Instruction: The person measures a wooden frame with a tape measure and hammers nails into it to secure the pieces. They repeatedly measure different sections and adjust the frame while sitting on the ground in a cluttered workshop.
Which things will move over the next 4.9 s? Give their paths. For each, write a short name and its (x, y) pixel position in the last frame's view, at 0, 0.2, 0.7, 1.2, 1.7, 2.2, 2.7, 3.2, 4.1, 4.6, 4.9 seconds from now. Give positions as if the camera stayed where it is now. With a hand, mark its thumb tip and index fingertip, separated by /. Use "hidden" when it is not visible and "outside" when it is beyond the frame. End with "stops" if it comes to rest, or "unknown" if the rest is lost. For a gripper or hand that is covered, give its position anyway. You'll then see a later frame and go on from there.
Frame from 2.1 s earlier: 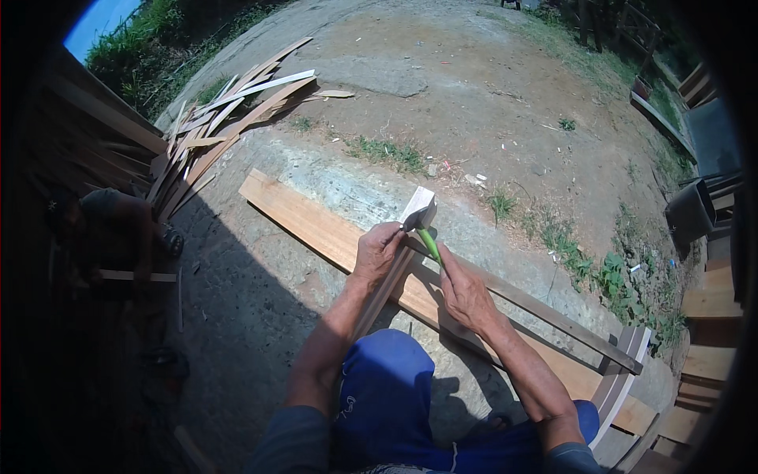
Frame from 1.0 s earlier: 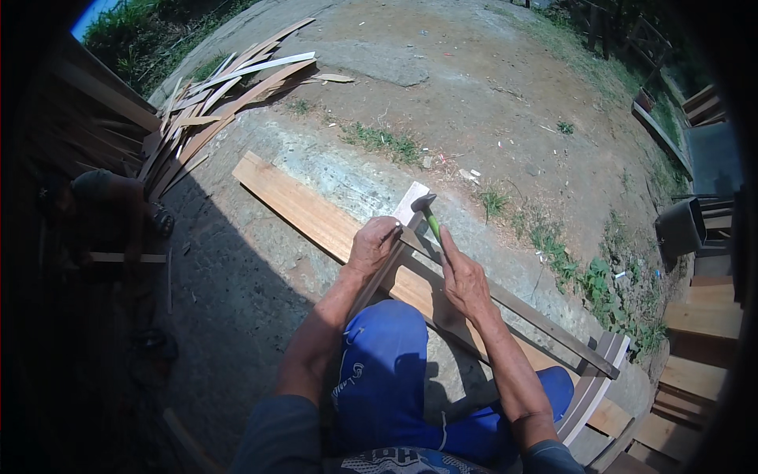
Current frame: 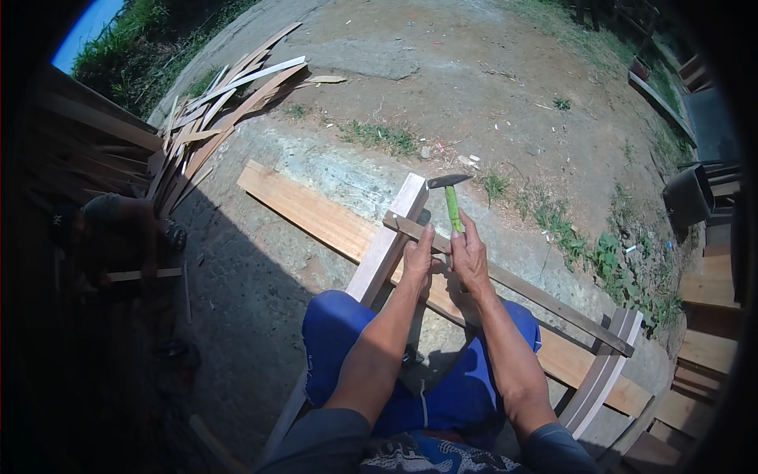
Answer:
green-handled hammer: (452, 205) (444, 214) (433, 222) (426, 227) (429, 195) (623, 322) (421, 228) (412, 207) (463, 238) (405, 218) (405, 222)
right hand: (456, 234)/(460, 210) (452, 250)/(458, 218) (450, 271)/(443, 232) (441, 263)/(436, 224) (448, 241)/(454, 198) (465, 273)/(472, 249) (437, 259)/(439, 233) (430, 259)/(426, 223) (440, 266)/(442, 231) (427, 272)/(418, 233) (426, 270)/(415, 234)

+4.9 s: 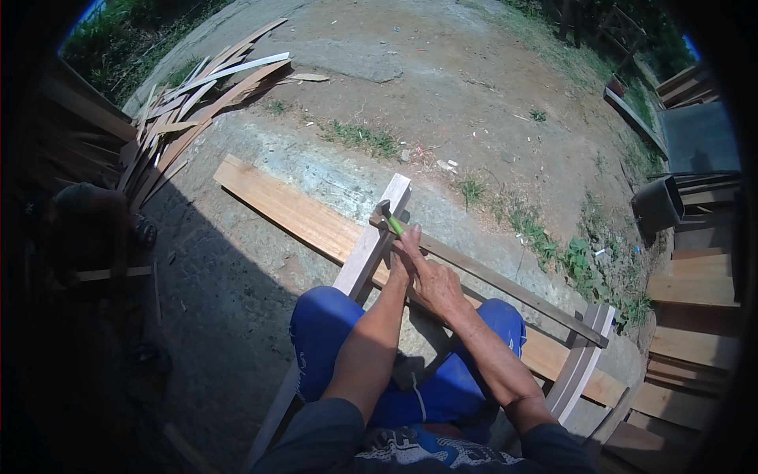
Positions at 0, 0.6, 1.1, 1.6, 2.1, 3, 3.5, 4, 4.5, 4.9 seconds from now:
green-handled hammer: (393, 223) (554, 352) (481, 366) hidden hidden hidden (485, 364) stops
green tape measure: hidden (415, 361) (411, 351) (407, 343) (477, 308) (494, 253) (388, 190) (392, 181) stops
left hand: (414, 227)/(416, 245) (479, 287)/(477, 273) (410, 348)/(431, 336) (416, 337)/(414, 330) (468, 317)/(472, 290) (477, 245)/(468, 247) (387, 182)/(378, 178) (392, 176)/(382, 171) stops
right hand: (416, 271)/(406, 234) (534, 370)/(543, 362) (490, 384)/(495, 374) (474, 342)/(472, 331) (468, 315)/(469, 308) (582, 299)/(580, 295) (603, 317)/(613, 303) stops

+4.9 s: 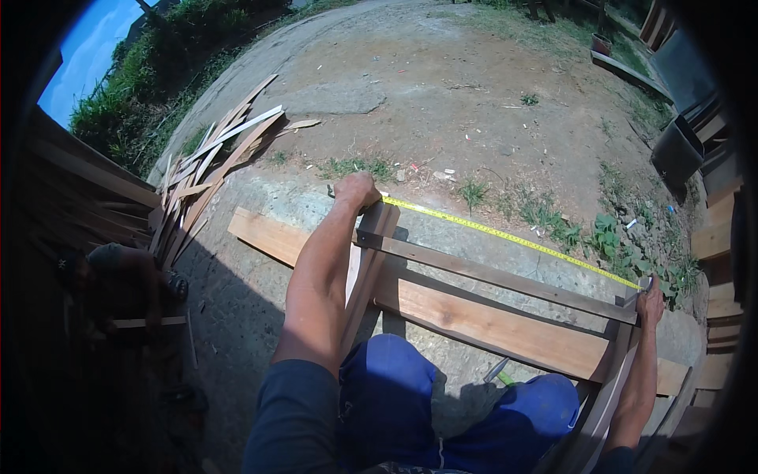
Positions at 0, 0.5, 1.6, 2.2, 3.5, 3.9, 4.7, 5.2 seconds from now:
green-handled hammer: (505, 377) (505, 377) (505, 377) hidden (502, 379) (450, 208) (239, 162) (364, 206)
green tape measure: (367, 199) (367, 198) (362, 197) (388, 272) (384, 288) (297, 400) (312, 411) (316, 410)
left hand: (375, 195)/(366, 192) (377, 197)/(367, 194) (373, 194)/(362, 195) (414, 266)/(401, 269) (376, 259)/(381, 263) (272, 389)/(291, 391) (290, 405)/(313, 408) (290, 405)/(310, 408)
right hand: (647, 294)/(656, 275) (647, 292)/(658, 278) (646, 289)/(653, 279) (530, 329)/(537, 307) (521, 398)/(523, 388) (493, 243)/(468, 211) (281, 170)/(268, 167) (357, 188)/(356, 190)

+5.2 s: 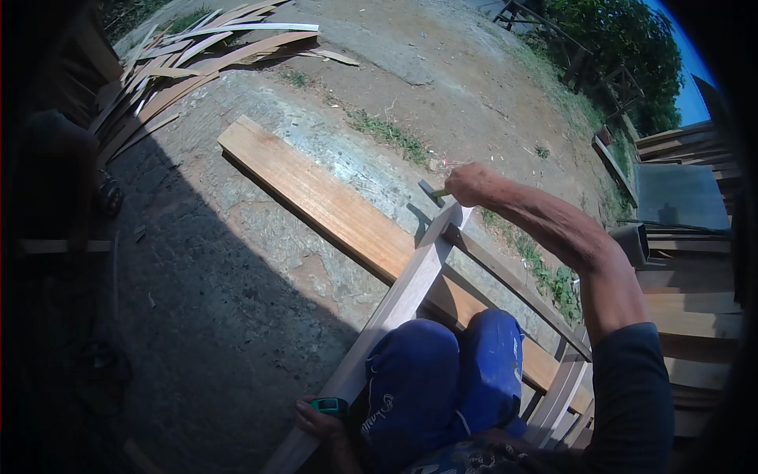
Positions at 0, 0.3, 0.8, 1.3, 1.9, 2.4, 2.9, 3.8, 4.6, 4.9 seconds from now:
green-handled hammer: (438, 193) (412, 194) (445, 296) (458, 302) (458, 302) (458, 302) (458, 302) (458, 302) hidden hidden
green tape measure: (328, 408) (316, 406) (391, 299) (449, 277) (464, 200) (412, 188) (413, 190) (401, 237) (343, 401) outside
left hand: (296, 405)/(314, 404) (283, 400)/(299, 398) (397, 267)/(398, 268) (468, 263)/(466, 273) (438, 188)/(424, 190) (437, 190)/(420, 184) (439, 191)/(424, 186) (455, 243)/(440, 242) outside outside
right hand: (440, 173)/(428, 171) (442, 234)/(439, 211) (465, 307)/(463, 297) (476, 282)/(478, 266) (581, 315)/(592, 310) (576, 330)/(584, 326) (578, 332)/(586, 329) (576, 318)/(580, 309) (518, 251)/(512, 236) (356, 331)/(329, 328)

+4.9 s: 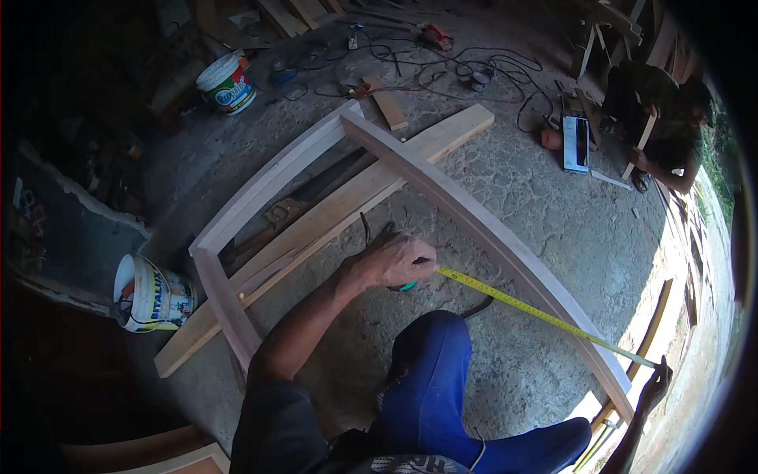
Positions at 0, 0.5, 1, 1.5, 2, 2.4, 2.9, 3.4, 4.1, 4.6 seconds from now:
green tape measure: (406, 277) (240, 293) (194, 249) (193, 245) (194, 254) (196, 258) (197, 257) (195, 254) (192, 256) (188, 221)
left hand: (434, 267)/(420, 267) (257, 292)/(254, 299) (200, 287)/(202, 294) (206, 259)/(204, 266) (206, 261)/(203, 267) (208, 259)/(205, 268) (210, 259)/(206, 267) (207, 258)/(204, 265) (206, 263)/(202, 271) (205, 269)/(201, 277)
right hand: (661, 371)/(664, 359) (506, 143)/(501, 135) (349, 130)/(346, 110) (364, 126)/(355, 116) (371, 123)/(360, 114) (375, 123)/(363, 114) (374, 122)/(363, 113) (374, 122)/(363, 114) (370, 125)/(358, 117) (363, 129)/(352, 116)

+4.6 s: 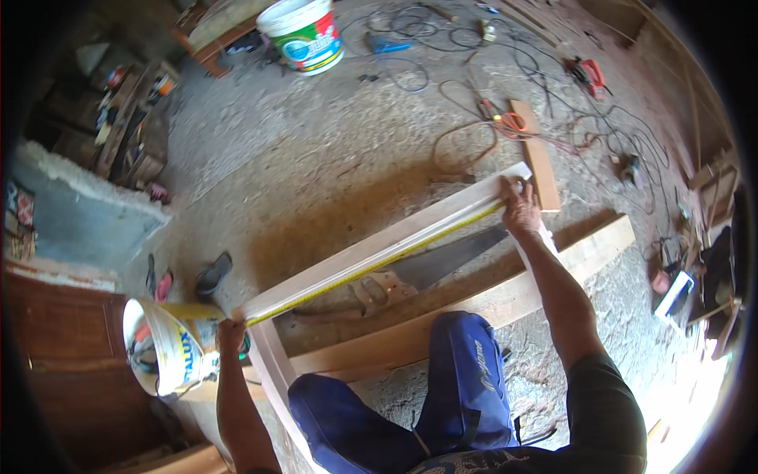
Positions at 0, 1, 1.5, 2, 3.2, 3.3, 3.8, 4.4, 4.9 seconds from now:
green tape measure: (242, 341) (239, 334) (241, 340) (240, 342) hidden hidden (364, 444) hidden hidden
wooden-handled hatchet: (317, 315) (317, 315) (317, 315) (317, 315) (330, 312) (323, 335) (294, 414) outside outside
left hand: (246, 322)/(239, 328) (247, 314)/(239, 320) (252, 316)/(246, 320) (251, 316)/(244, 320) (329, 408)/(318, 394) (316, 434)/(287, 426) (316, 436)/(289, 424) (386, 416)/(384, 394) outside
right hand: (512, 204)/(504, 178) (517, 195)/(514, 178) (517, 188)/(516, 174) (518, 190)/(513, 175) (355, 316)/(350, 304) (365, 332)/(359, 322) (375, 432)/(362, 418) outside outside

